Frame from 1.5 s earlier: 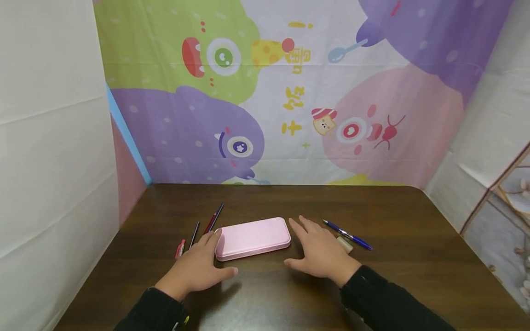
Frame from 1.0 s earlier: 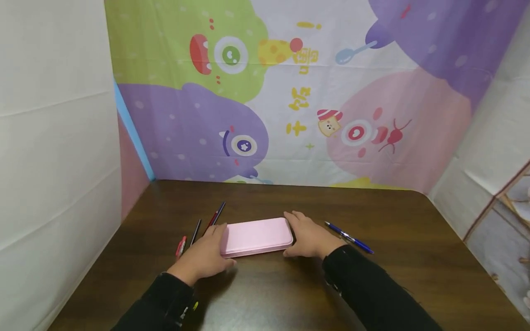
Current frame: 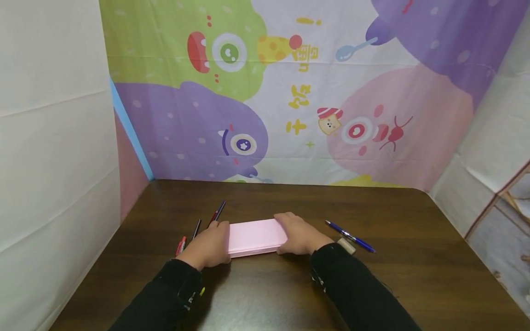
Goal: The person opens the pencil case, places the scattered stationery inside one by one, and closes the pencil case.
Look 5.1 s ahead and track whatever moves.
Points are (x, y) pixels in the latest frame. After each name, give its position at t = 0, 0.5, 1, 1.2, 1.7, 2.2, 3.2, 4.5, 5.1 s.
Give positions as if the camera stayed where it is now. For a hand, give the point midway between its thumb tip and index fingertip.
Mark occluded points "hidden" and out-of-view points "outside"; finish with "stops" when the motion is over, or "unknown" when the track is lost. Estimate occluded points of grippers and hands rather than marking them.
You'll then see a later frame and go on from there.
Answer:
pink pencil case: (257, 237) (262, 236) (273, 244) (275, 246) (277, 252) (277, 254) (277, 259) stops
left hand: (229, 237) (231, 237) (241, 242) (243, 243) (242, 246) (245, 249) (250, 253) stops
right hand: (272, 229) (276, 225) (291, 232) (296, 234) (299, 242) (298, 248) (280, 256) (268, 264) (267, 260)

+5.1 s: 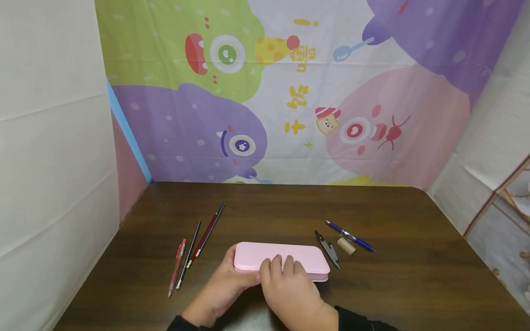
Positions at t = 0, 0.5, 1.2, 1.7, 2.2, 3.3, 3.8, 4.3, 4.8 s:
right hand: (268, 261) (277, 260) (303, 250) (302, 252) (304, 253) (318, 240) stops

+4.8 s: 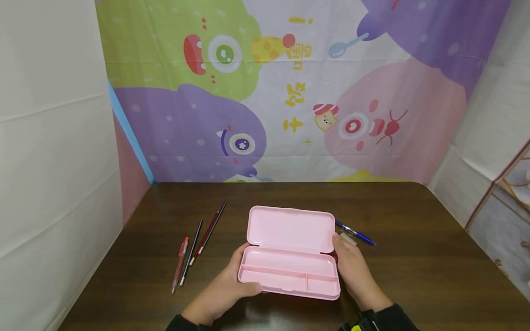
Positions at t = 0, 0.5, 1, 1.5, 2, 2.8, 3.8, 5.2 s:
pink pencil case: (291, 256) (292, 256) (290, 260) (286, 266) (287, 266) (281, 264) stops
left hand: (257, 258) (258, 260) (255, 267) (253, 280) (253, 280) (250, 281) stops
right hand: (321, 234) (323, 232) (320, 241) (316, 242) (316, 243) (311, 251) (323, 240) (332, 236)

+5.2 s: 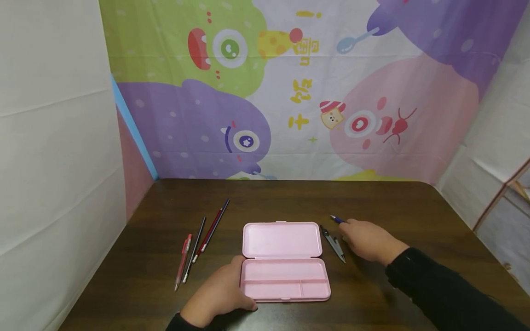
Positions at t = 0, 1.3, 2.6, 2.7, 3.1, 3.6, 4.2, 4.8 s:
right hand: (336, 236) (300, 273) (303, 287) (303, 287) (303, 284) (314, 273) (320, 243) (326, 239)

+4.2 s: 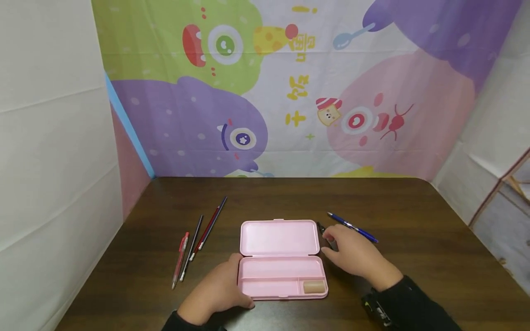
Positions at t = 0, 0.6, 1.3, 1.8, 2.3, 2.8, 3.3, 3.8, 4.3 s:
gray drawing compass: (330, 239) (327, 235) (326, 237) (326, 237) (328, 234) (327, 236) (297, 250) (273, 268) (263, 284)
right hand: (317, 240) (323, 236) (323, 238) (325, 239) (327, 238) (324, 238) (293, 250) (273, 267) (267, 282)

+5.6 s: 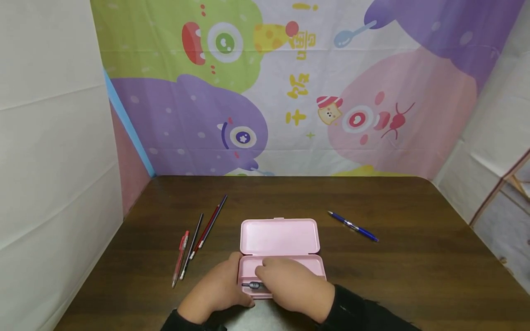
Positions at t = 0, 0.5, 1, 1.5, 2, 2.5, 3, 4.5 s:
right hand: (263, 279) (262, 279) (261, 279) (264, 283) (272, 282) (288, 255) (319, 231) (344, 225)

